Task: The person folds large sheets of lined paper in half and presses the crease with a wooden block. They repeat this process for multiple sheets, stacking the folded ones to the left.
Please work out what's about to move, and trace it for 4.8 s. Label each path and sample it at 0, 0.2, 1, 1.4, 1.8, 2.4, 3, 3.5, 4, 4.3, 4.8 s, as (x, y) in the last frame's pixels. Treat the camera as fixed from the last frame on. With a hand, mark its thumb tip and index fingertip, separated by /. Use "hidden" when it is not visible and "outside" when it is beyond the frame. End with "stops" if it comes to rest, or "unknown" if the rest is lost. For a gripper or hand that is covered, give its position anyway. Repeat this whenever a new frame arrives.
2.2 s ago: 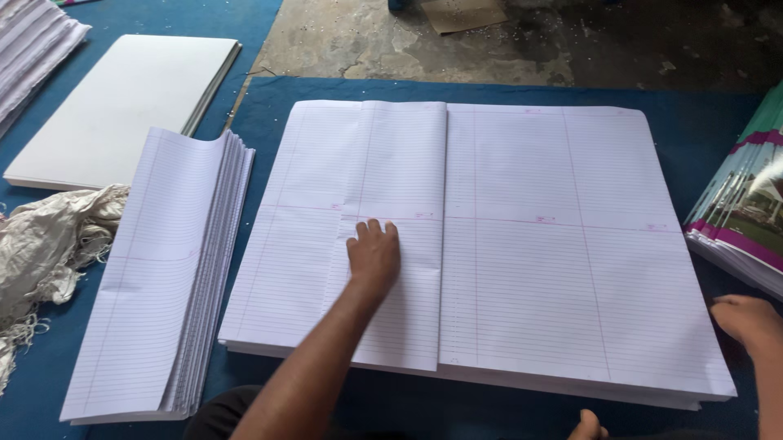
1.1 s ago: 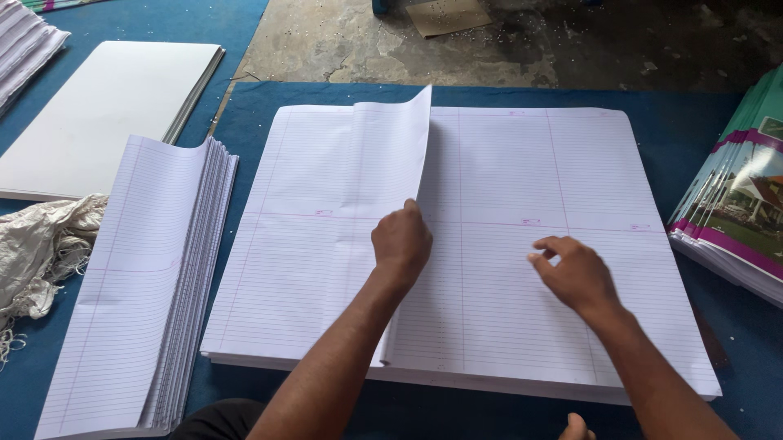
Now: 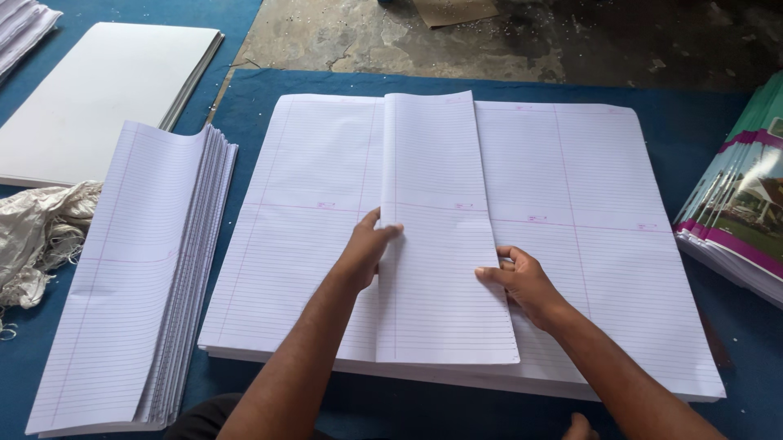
narrow folded bunch of lined sheets: (438, 227) (436, 228) (294, 204) (185, 225) (137, 255) (134, 267) (144, 266) (141, 260) stops
left hand: (399, 228)/(383, 215) (398, 238)/(382, 220) (252, 208)/(245, 180) (140, 243)/(131, 214) (90, 276)/(78, 248) (101, 286)/(88, 261) (110, 280)/(94, 289) (139, 253)/(112, 222) (289, 243)/(288, 222) (374, 257)/(376, 240) (445, 278)/(451, 265)
right hand: (477, 271)/(487, 254) (468, 271)/(481, 253) (313, 253)/(333, 226) (197, 278)/(224, 247) (139, 320)/(175, 270) (147, 326)/(188, 273) (130, 332)/(204, 290) (180, 275)/(210, 241) (315, 243)/(329, 220) (397, 248)/(405, 229) (502, 262)/(504, 253)

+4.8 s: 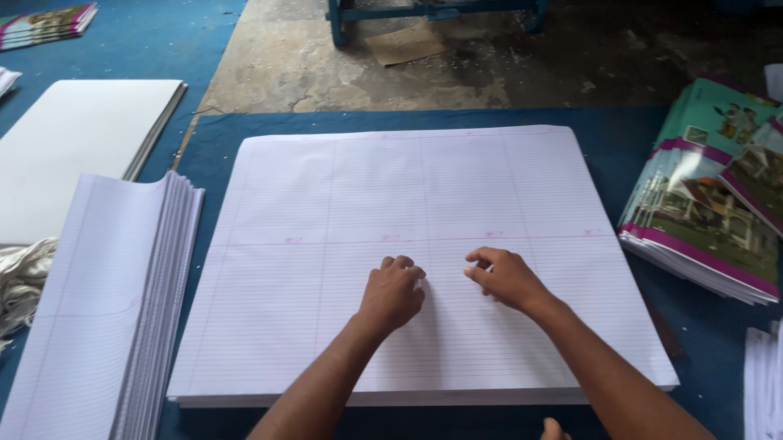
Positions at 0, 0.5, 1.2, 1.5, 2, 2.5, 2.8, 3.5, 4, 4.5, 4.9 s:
left hand: (414, 291)/(420, 278) (479, 300)/(484, 288) (513, 309)/(516, 296) (515, 311)/(518, 294) (516, 310)/(516, 297) (594, 302)/(584, 279) (588, 267)/(575, 263) (560, 234)/(562, 242) (545, 221)/(552, 230) (537, 213)/(545, 224) (532, 210)/(544, 220)
right hand: (466, 272)/(469, 262) (588, 285)/(596, 266) (628, 310)/(639, 308) (631, 309)/(643, 307) (635, 306)/(645, 306) (658, 343)/(656, 365) (659, 362)/(665, 390) (611, 371)/(640, 383) (635, 377)/(657, 387) (637, 373)/(665, 382) (638, 375)/(664, 380)

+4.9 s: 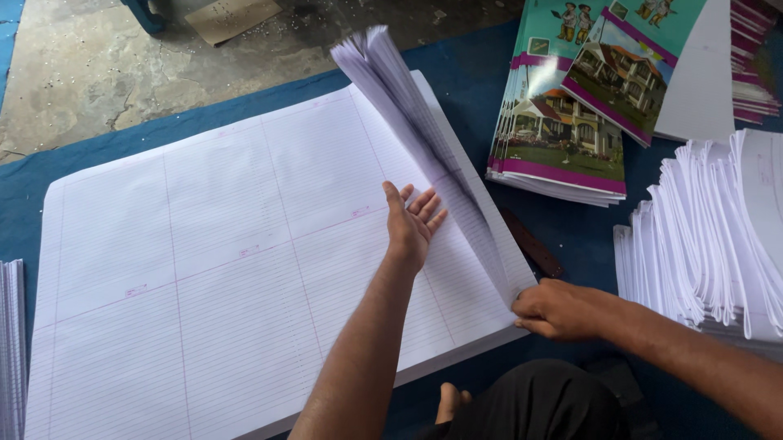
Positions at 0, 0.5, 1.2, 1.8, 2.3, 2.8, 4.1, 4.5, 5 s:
left hand: (385, 186)/(412, 188) (426, 179)/(415, 186) (443, 186)/(418, 184) (449, 209)/(438, 181) (456, 195)/(442, 188) (443, 207)/(445, 189) (443, 195)/(446, 202) (443, 191)/(413, 171) (445, 195)/(443, 190)
right hand: (518, 327)/(541, 323) (513, 327)/(537, 330) (514, 328)/(536, 331) (516, 328)/(537, 331) (516, 329)/(536, 333) (514, 328)/(535, 332) (468, 217)/(480, 212) (474, 183)/(482, 189) (498, 200)/(500, 205)

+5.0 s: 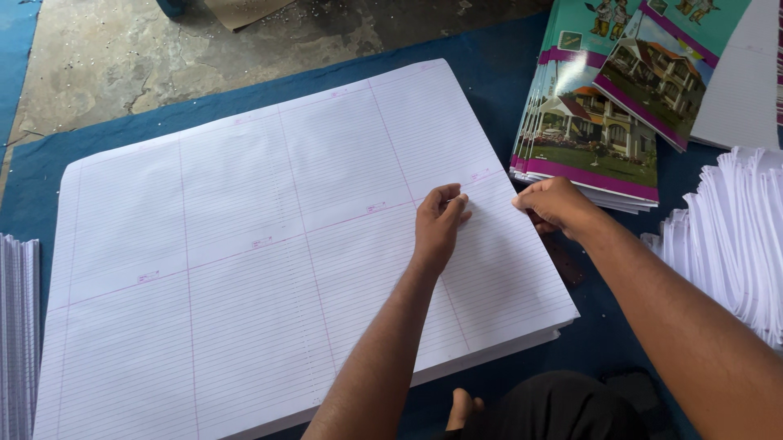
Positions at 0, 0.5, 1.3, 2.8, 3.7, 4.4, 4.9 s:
large bunch of lined sheets: (294, 238) (288, 239) (300, 249) (195, 268) (170, 275) stops
left hand: (461, 194)/(458, 188) (460, 183)/(458, 194) (325, 223)/(329, 230) (91, 307)/(90, 310) (60, 316)/(49, 320) (57, 318)/(58, 320) (61, 318)/(62, 319)
right hand: (514, 200)/(516, 206) (484, 196)/(498, 203) (326, 239)/(346, 248) (259, 273)/(279, 214) (249, 247)/(271, 207) (252, 250)/(273, 209) (265, 253)/(273, 210)

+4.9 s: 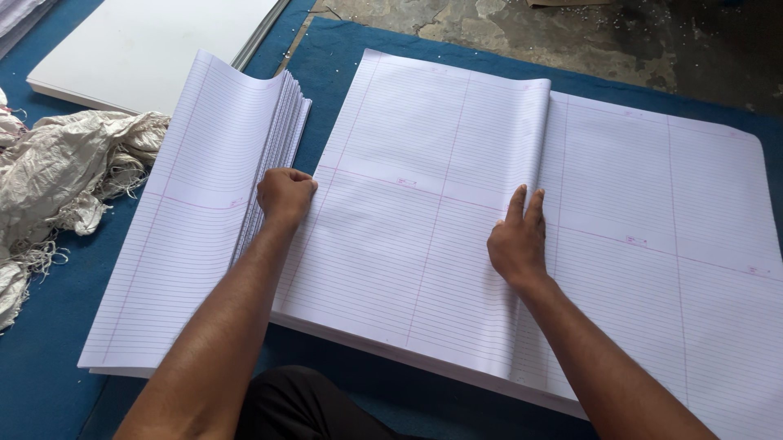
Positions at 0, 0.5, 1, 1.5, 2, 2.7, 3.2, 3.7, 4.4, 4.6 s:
dark brown wooden block: hidden hidden hidden hidden outside outside (603, 256) (553, 279) (565, 185) (566, 157)
left hand: (314, 183)/(313, 184) (374, 213)/(330, 199) (387, 194)/(425, 188) (437, 246)/(420, 200) (428, 254)/(417, 202) (428, 253)/(426, 193) (430, 254)/(443, 196) stops
right hand: (500, 222)/(528, 189) (498, 223)/(529, 192) (516, 229)/(548, 203) (675, 279)/(674, 269) outside outside (580, 254)/(551, 220) (535, 290)/(518, 260) (557, 207)/(540, 175) (558, 179)/(544, 151)

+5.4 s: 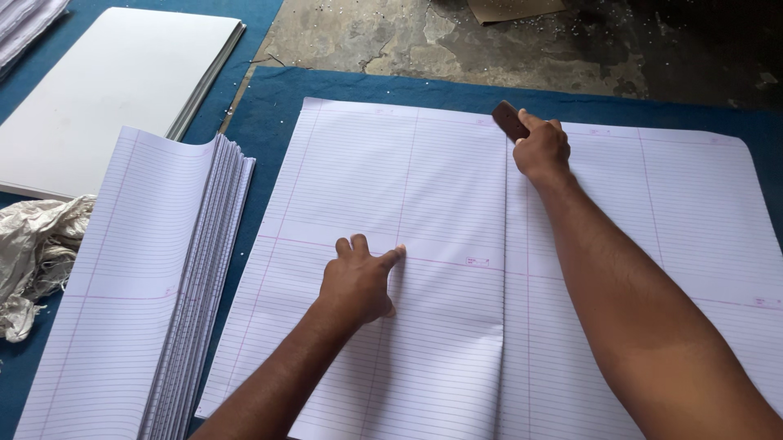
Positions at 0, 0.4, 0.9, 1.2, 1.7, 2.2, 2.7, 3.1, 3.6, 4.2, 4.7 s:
large bunch of lined sheets: (380, 254) (382, 257) (376, 263) (374, 271) (370, 278) (372, 277) (372, 274) stops
dark brown wooden block: (516, 130) (513, 142) (503, 210) (509, 254) (500, 344) (504, 432) outside outside (660, 341) (701, 364) (696, 360)
left hand: (388, 317)/(400, 250) (387, 319)/(399, 251) (387, 321)/(400, 252) (402, 354)/(396, 258) (404, 356)/(388, 264) (404, 350)/(382, 265) stops
right hand: (520, 144)/(526, 110) (518, 155)/(518, 124) (516, 222)/(501, 190) (519, 262)/(499, 227) (511, 346)/(489, 310) (521, 429)/(485, 397) outside outside (651, 350)/(660, 311) (602, 326)/(617, 297) (490, 296)/(511, 285)

